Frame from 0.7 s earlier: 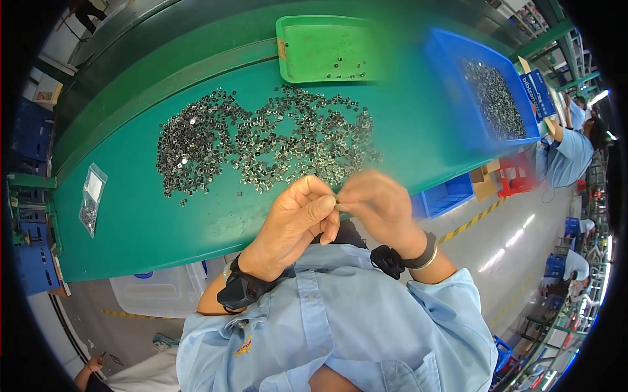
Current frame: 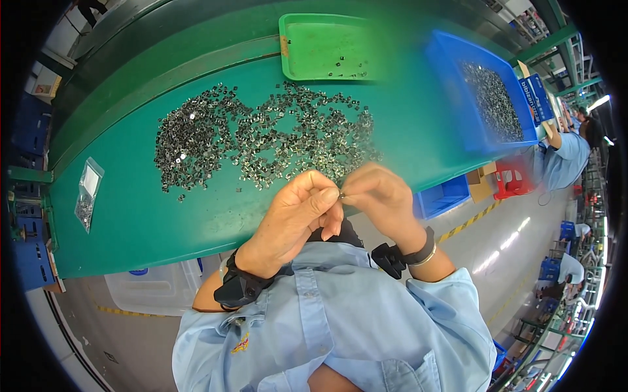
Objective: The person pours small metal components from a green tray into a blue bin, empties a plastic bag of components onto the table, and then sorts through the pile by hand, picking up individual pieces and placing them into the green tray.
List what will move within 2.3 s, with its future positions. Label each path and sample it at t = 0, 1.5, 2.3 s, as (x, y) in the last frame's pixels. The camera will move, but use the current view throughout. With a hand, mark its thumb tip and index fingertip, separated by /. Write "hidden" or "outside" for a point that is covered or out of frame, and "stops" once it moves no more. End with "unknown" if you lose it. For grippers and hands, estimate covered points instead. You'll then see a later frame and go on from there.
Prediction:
right hand: (341, 200)/(350, 194) (396, 147)/(395, 137) (361, 178)/(369, 164)

